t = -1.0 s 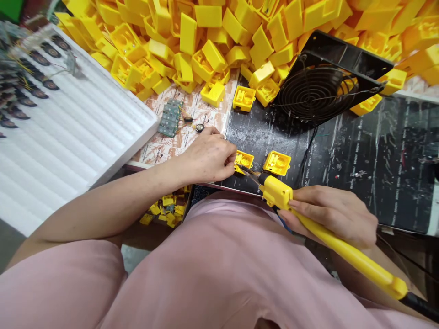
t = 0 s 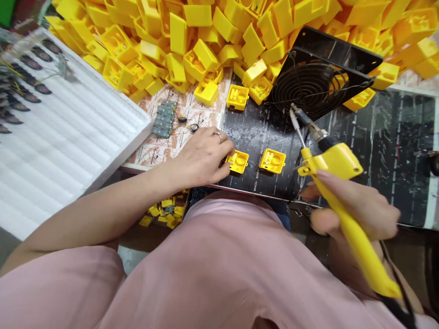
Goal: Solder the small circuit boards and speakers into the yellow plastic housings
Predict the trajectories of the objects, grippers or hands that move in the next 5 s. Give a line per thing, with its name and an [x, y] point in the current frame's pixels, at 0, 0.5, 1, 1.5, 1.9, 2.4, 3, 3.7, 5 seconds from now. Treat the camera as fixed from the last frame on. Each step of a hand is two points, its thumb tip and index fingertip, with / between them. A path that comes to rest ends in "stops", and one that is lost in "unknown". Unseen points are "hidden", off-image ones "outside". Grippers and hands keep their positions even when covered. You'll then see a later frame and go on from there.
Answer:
yellow soldering iron: [300, 168] [297, 138] [319, 130] [254, 115] [252, 124] [298, 153] [314, 177] [294, 190] [290, 188]
yellow plastic housing: [237, 162] [238, 180] [225, 161] [242, 181] stops
yellow plastic housing: [272, 161] [268, 153] [272, 152] [237, 136] [237, 144] [238, 152] stops
small circuit board with wired speaker: [162, 129] [162, 129] [162, 129] [163, 126] [185, 136] [183, 138] [183, 136] stops
left hand: [225, 160]/[225, 156] [230, 182]/[235, 172] [220, 171]/[221, 160] [176, 129]/[168, 131] [180, 133]/[182, 136] [183, 136]/[191, 134] [228, 141]/[227, 145] stops

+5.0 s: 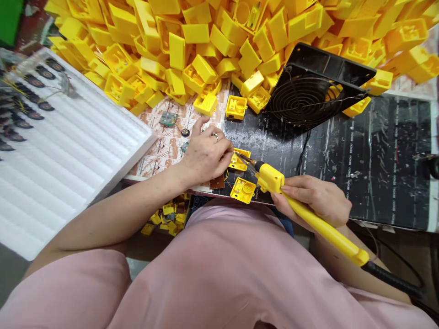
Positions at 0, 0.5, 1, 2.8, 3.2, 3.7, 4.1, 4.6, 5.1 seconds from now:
yellow soldering iron: [292, 198] [309, 193] [302, 203] [326, 169] [243, 123] [246, 134] [272, 148] [323, 174] [294, 183]
yellow plastic housing: [236, 108] [236, 108] [236, 108] [236, 108] [237, 140] [236, 148] [241, 149] stops
small circuit board with wired speaker: [185, 147] [186, 147] [185, 147] [208, 165] stops
small circuit board with wired speaker: hidden hidden hidden [191, 148] [195, 155] [195, 149] [203, 146] [218, 145] [221, 146]
left hand: [231, 149]/[228, 154] [231, 149]/[229, 154] [228, 157]/[226, 161] [178, 97]/[182, 99] [195, 156]/[203, 148] [196, 145]/[199, 147] [209, 143]/[212, 145] [224, 142]/[226, 143] [225, 141]/[226, 142]
right hand: [269, 192]/[282, 196] [286, 188]/[297, 182] [280, 201]/[290, 196] [296, 193]/[318, 151] [234, 144]/[229, 136] [234, 150]/[229, 142] unknown

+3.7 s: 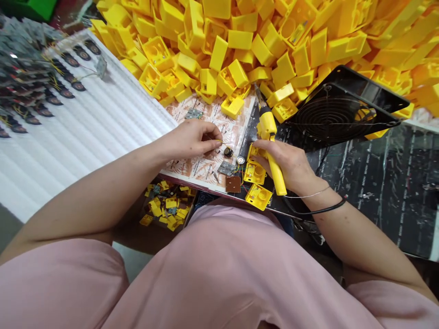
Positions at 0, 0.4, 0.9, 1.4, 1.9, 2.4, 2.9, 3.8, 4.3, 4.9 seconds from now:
yellow soldering iron: [270, 142] [297, 159] [349, 191] [316, 195] [319, 197] [327, 198] [335, 199] [325, 202] [334, 198] [345, 193]
small circuit board with wired speaker: [218, 149] [227, 147] [241, 148] [243, 149] hidden hidden hidden hidden hidden [238, 149]
left hand: [220, 145]/[221, 147] [232, 144]/[233, 147] [246, 145]/[246, 146] [246, 145]/[245, 146] [251, 145]/[247, 146] [253, 142]/[247, 146] [252, 148]/[251, 151] [248, 153]/[245, 154] [249, 153]/[245, 154] [246, 123]/[249, 108]

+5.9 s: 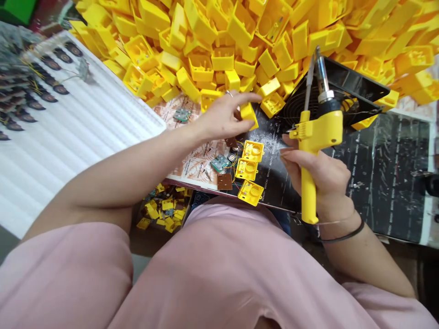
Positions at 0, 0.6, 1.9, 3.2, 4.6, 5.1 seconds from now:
yellow soldering iron: [316, 137] [256, 102] [255, 104] [315, 133] hidden [334, 169]
yellow plastic housing: [248, 115] [247, 131] [247, 133] [252, 136] stops
small circuit board with wired speaker: [182, 115] [181, 117] [201, 123] [258, 141] [236, 137] [238, 136]
left hand: [248, 125]/[258, 101] [177, 121]/[190, 108] [209, 126]/[215, 120] [252, 108]/[250, 117] [240, 134]/[240, 135] [241, 135]/[239, 137]
right hand: [280, 161]/[275, 156] [248, 127]/[242, 119] [248, 130]/[239, 123] [264, 145]/[290, 127] unknown

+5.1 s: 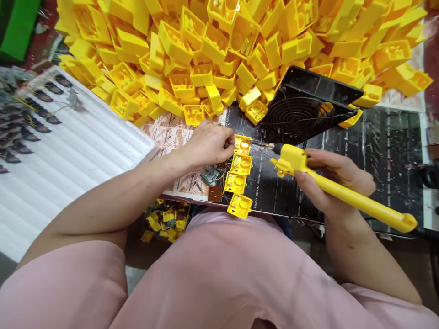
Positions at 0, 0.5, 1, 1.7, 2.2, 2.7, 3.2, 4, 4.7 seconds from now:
yellow soldering iron: [316, 175] [294, 179] [318, 173] [312, 171] [305, 179] [291, 180] [312, 175] [331, 170] [288, 175]
small circuit board with wired speaker: [226, 146] [227, 147] [227, 147] [219, 159] stops
right hand: [288, 174]/[307, 150] [267, 178]/[280, 179] [281, 169]/[294, 167] [287, 171]/[319, 135] [279, 178]/[295, 159] [267, 180]/[281, 179] [282, 171]/[294, 166] [347, 162]/[322, 148] [268, 171]/[278, 172]

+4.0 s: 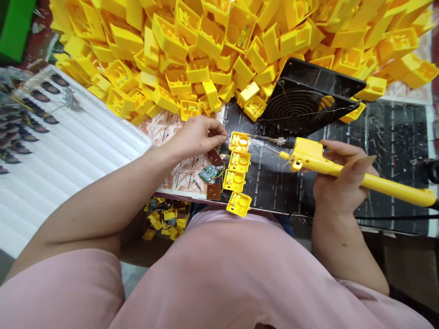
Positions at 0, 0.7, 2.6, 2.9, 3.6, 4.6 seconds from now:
yellow soldering iron: [333, 166] [287, 172] [326, 201] [352, 207] [330, 185] [267, 173]
yellow plastic housing: [239, 204] [239, 204] [138, 241] hidden hidden hidden
yellow plastic housing: [191, 111] [191, 111] [191, 111] [202, 109] [239, 163] [241, 193]
yellow plastic housing: hidden hidden hidden hidden [225, 158] [239, 172]
yellow plastic housing: hidden hidden hidden hidden [206, 130] [200, 123]
left hand: [223, 138]/[225, 141] [229, 134]/[228, 136] [154, 230]/[165, 225] [215, 125]/[199, 90] [227, 173]/[234, 143] [229, 164]/[233, 148]
right hand: [349, 158]/[323, 144] [268, 168]/[277, 169] [323, 199]/[334, 176] [351, 216]/[365, 183] [298, 198]/[300, 183] [246, 199]/[244, 186]

